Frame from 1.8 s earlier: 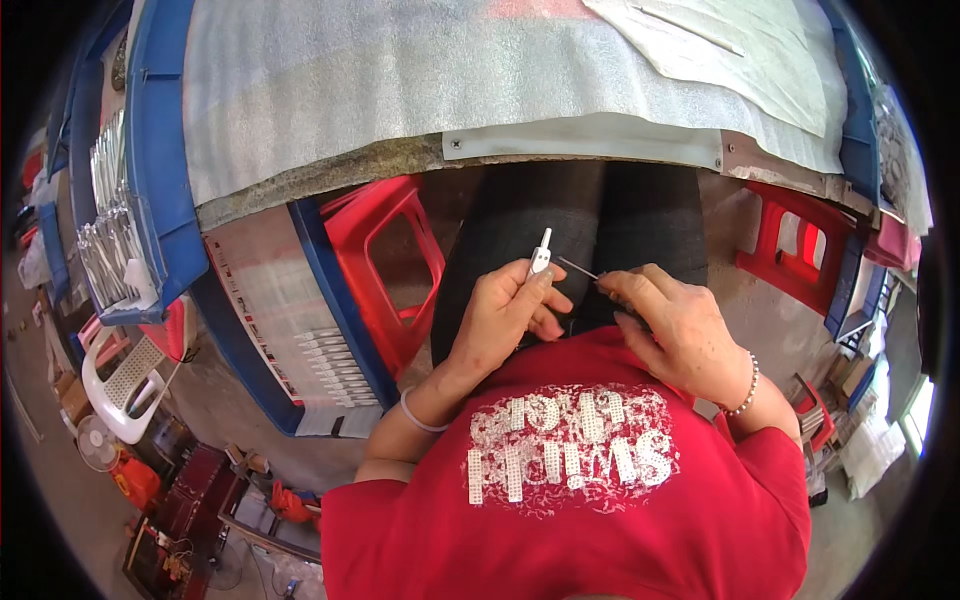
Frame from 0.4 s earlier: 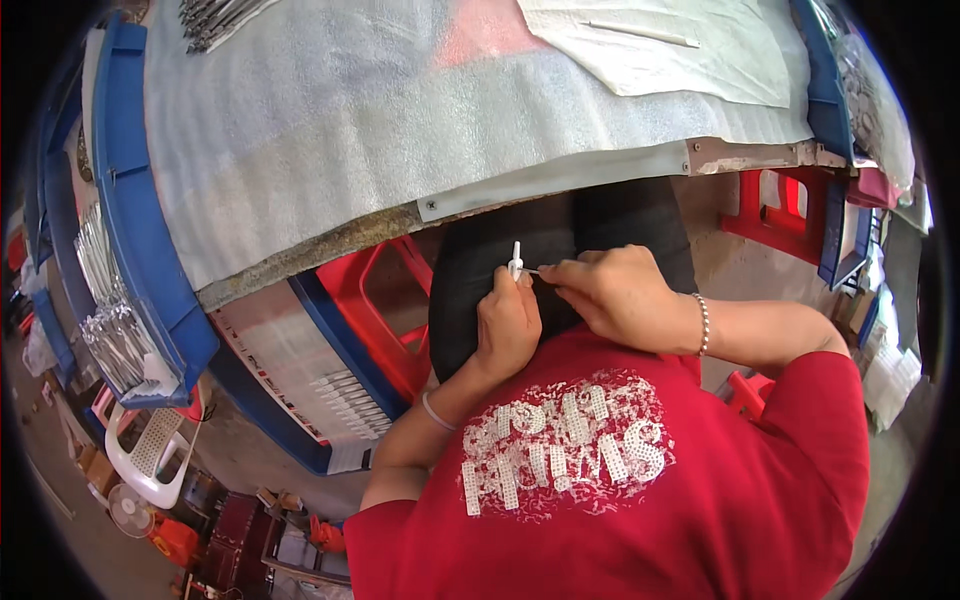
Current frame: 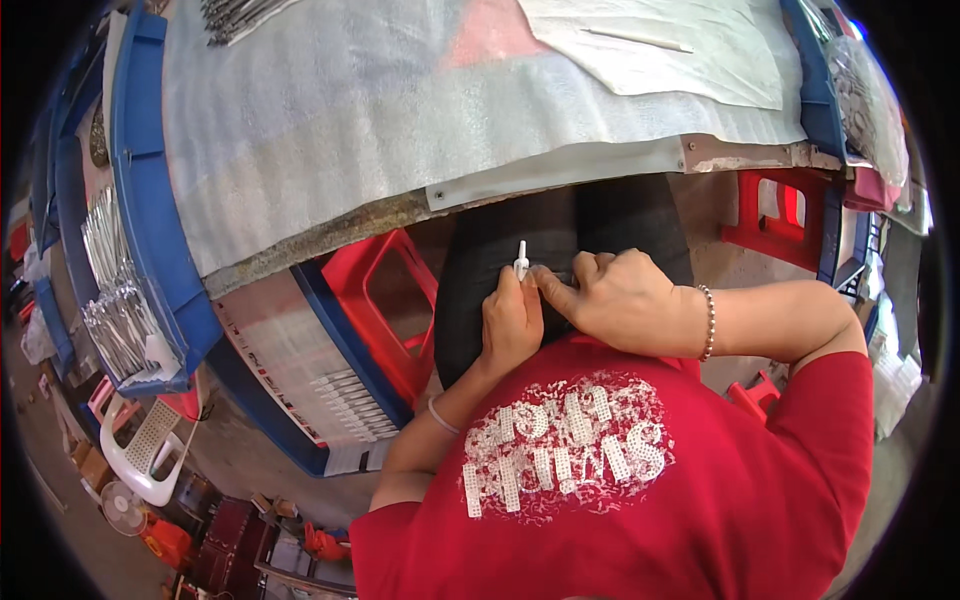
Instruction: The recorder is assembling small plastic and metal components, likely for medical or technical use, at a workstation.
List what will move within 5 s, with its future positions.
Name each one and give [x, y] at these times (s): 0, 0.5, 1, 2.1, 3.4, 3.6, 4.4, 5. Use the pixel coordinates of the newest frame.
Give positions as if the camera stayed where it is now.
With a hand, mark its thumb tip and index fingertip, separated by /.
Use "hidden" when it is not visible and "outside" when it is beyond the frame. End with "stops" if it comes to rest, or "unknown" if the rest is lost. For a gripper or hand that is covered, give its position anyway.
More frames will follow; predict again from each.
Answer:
small screwdriver: [561, 276] [553, 270] [581, 294] [559, 276] [559, 274] [569, 265] [568, 270] [565, 281]
right hand: [580, 303]/[546, 269] [555, 280]/[539, 263] [591, 312]/[574, 279] [575, 285]/[563, 265] [589, 308]/[560, 275] [568, 280]/[553, 254] [564, 282]/[553, 264] [591, 308]/[565, 278]

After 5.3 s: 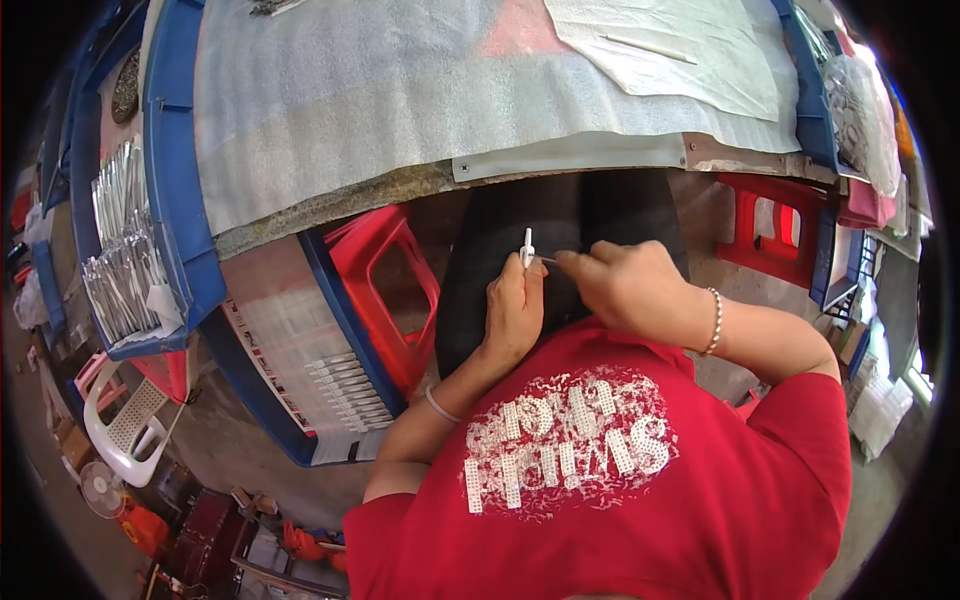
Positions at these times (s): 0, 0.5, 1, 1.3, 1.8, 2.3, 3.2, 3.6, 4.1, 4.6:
metal drawing compass with white head: [526, 258] [523, 256] [528, 257] [526, 254] [532, 250] [528, 255] [524, 252] [531, 250] [520, 282] [567, 276]
small screwdriver: [564, 264] [564, 264] [566, 259] [564, 258] [571, 260] [567, 267] [559, 255] [567, 258] [578, 273] [575, 283]
left hand: [535, 264]/[534, 271] [535, 261]/[527, 271] [538, 262]/[530, 267] [536, 261]/[530, 267] [541, 257]/[532, 262] [539, 260]/[532, 268] [536, 257]/[530, 267] [540, 256]/[532, 263] [533, 285]/[546, 280] [569, 294]/[570, 284]
right hand: [587, 278]/[566, 257] [580, 289]/[547, 259] [572, 274]/[543, 248] [583, 281]/[545, 255] [565, 267]/[553, 255] [587, 289]/[566, 251] [586, 283]/[547, 251] [568, 262]/[555, 248] [585, 313]/[576, 298] [555, 317]/[563, 335]

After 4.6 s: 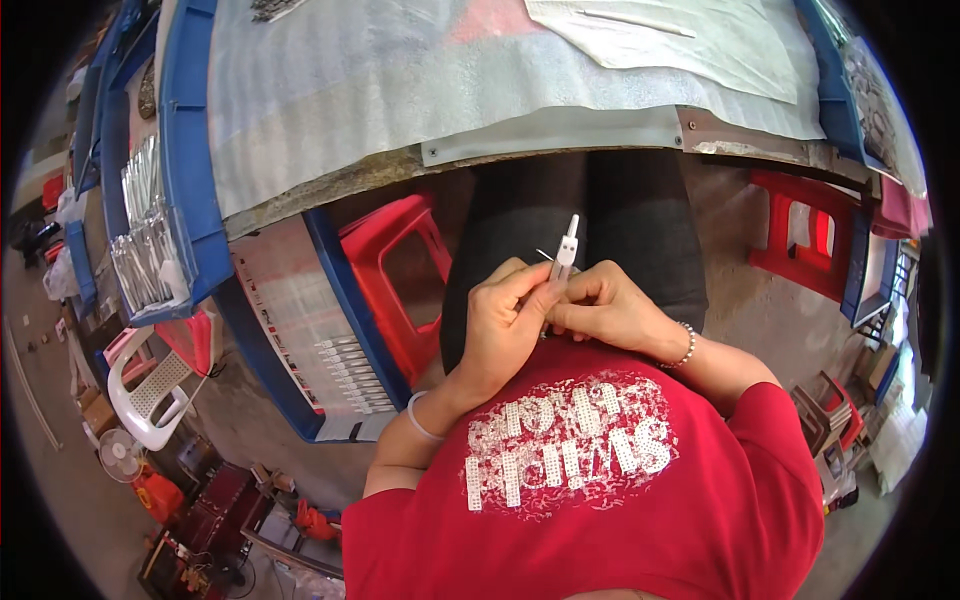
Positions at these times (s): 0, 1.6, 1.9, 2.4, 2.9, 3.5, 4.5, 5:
metal drawing compass with white head: [561, 267] [527, 279] [525, 283] [523, 282] [541, 265] [530, 289] [515, 266] [511, 256]
left hand: [561, 285]/[563, 275] [522, 291]/[522, 285] [521, 296]/[520, 292] [528, 269]/[559, 267] [543, 264]/[557, 267] [524, 295]/[530, 283] [494, 267]/[532, 271] [501, 256]/[514, 262]
right hand: [546, 309]/[555, 329] [514, 323]/[536, 345] [515, 329]/[537, 350] [515, 315]/[517, 334] [536, 294]/[537, 314] [516, 325]/[529, 345] [553, 272]/[543, 296] [767, 210]/[754, 208]

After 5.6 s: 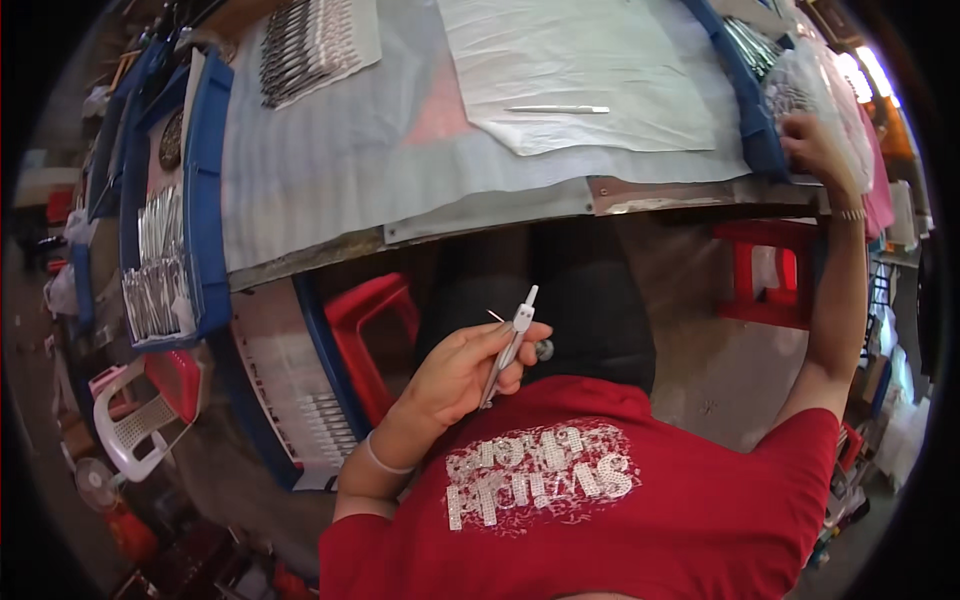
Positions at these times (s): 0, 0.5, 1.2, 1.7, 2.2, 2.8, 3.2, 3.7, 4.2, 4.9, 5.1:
metal drawing compass with white head: [511, 343] [509, 324] [495, 381] [491, 359] [468, 367] [427, 360] [378, 357] [366, 291] [505, 153] [517, 171] [512, 182]
crumpled white tissue: hidden [556, 286] [513, 344] [502, 343] [670, 213] hidden hidden hidden hidden hidden hidden
left hand: [504, 325]/[539, 331] [500, 341]/[511, 312] [508, 355]/[529, 362] [495, 360]/[498, 335] [467, 356]/[497, 360] [422, 357]/[449, 339] [372, 359]/[390, 332] [351, 291]/[391, 252] [498, 137]/[528, 138] [512, 154]/[538, 158] [505, 165]/[533, 165]
right hand: [785, 139]/[784, 145] [553, 302]/[545, 273] [543, 334]/[540, 322] [522, 336]/[517, 326] [680, 221]/[684, 205] [804, 140]/[798, 126] [401, 376]/[391, 364] [369, 313]/[373, 315] [505, 164]/[501, 172] [524, 181]/[524, 189] [519, 195]/[517, 202]

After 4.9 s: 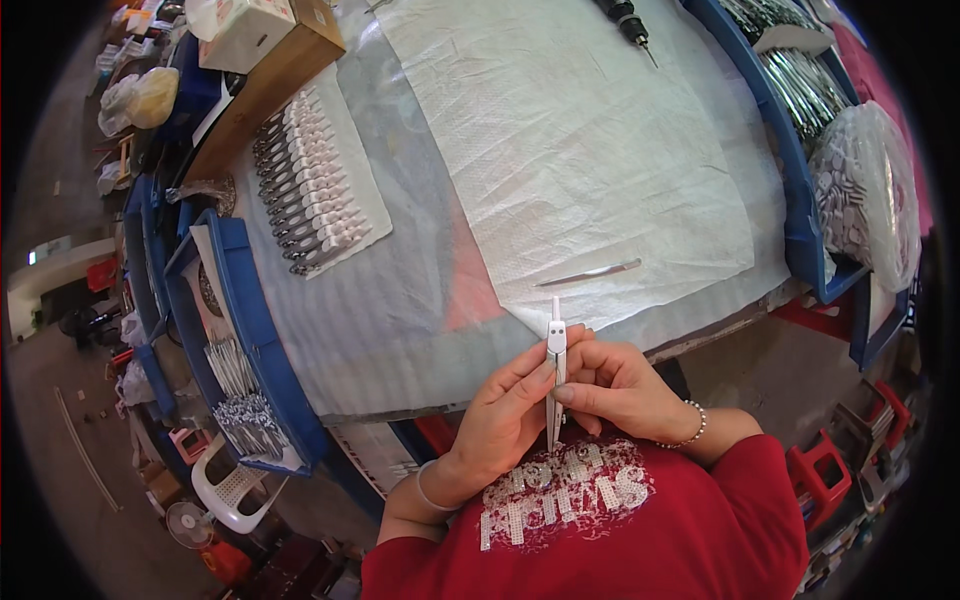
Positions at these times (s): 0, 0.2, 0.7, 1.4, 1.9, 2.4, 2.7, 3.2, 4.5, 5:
metal drawing compass with white head: [555, 369] [551, 382] [529, 411] [408, 458] [405, 447] [410, 450] [406, 462] stops
small screwdriver: hidden hidden hidden hidden hidden hidden hidden [564, 428] [590, 439] [574, 434]
left hand: [549, 364]/[576, 333] [543, 379]/[572, 344] [521, 406]/[551, 370] [414, 470]/[415, 441] [455, 488]/[452, 472] [457, 487]/[457, 473] [444, 507]/[441, 494] outside outside/[653, 548] outside
right hand: [560, 393]/[560, 395] [555, 407]/[555, 408] [532, 430]/[535, 433] [418, 465]/[424, 460] [413, 444]/[409, 439] [413, 446]/[408, 445] [415, 455]/[413, 449] [580, 420]/[583, 397] [587, 435]/[569, 425] [574, 432]/[559, 421]

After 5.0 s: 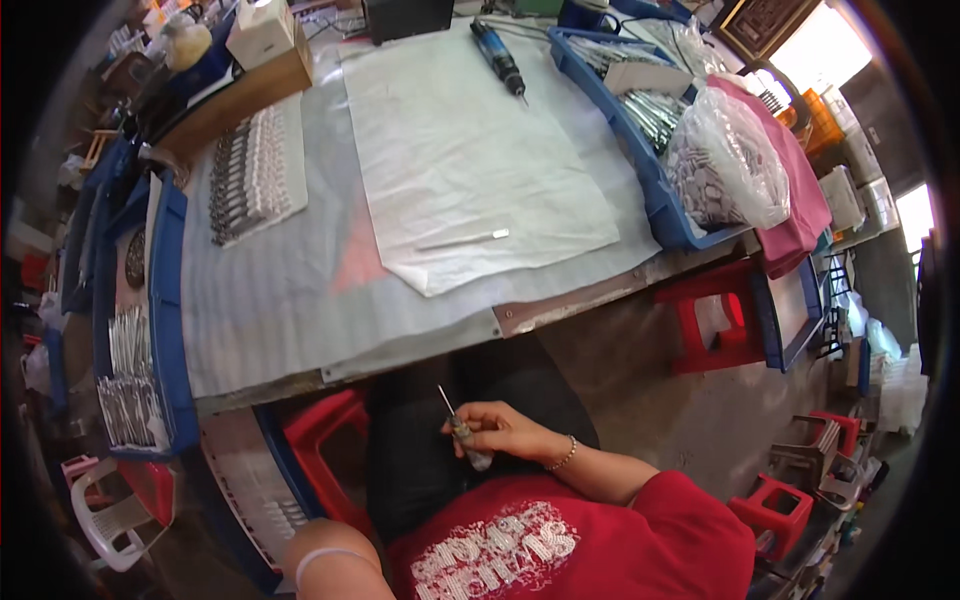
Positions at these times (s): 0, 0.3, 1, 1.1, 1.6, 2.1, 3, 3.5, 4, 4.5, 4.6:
small screwdriver: [462, 430] [457, 429] [461, 419] [460, 421] [446, 415] [439, 418] [442, 418] [442, 438] [465, 446] [453, 440] [453, 440]
metal drawing compass with white head: [252, 226] [252, 226] [252, 226] [252, 226] [252, 226] [252, 226] [247, 220] [287, 386] [419, 444] stops
right hand: [464, 442]/[447, 433] [458, 439]/[441, 429] [456, 431]/[447, 427] [455, 431]/[446, 426] [442, 419]/[432, 425] [437, 429]/[433, 427] [438, 428]/[432, 429] [446, 454]/[440, 427] [483, 465]/[461, 438] [475, 456]/[449, 434] [475, 454]/[449, 433]

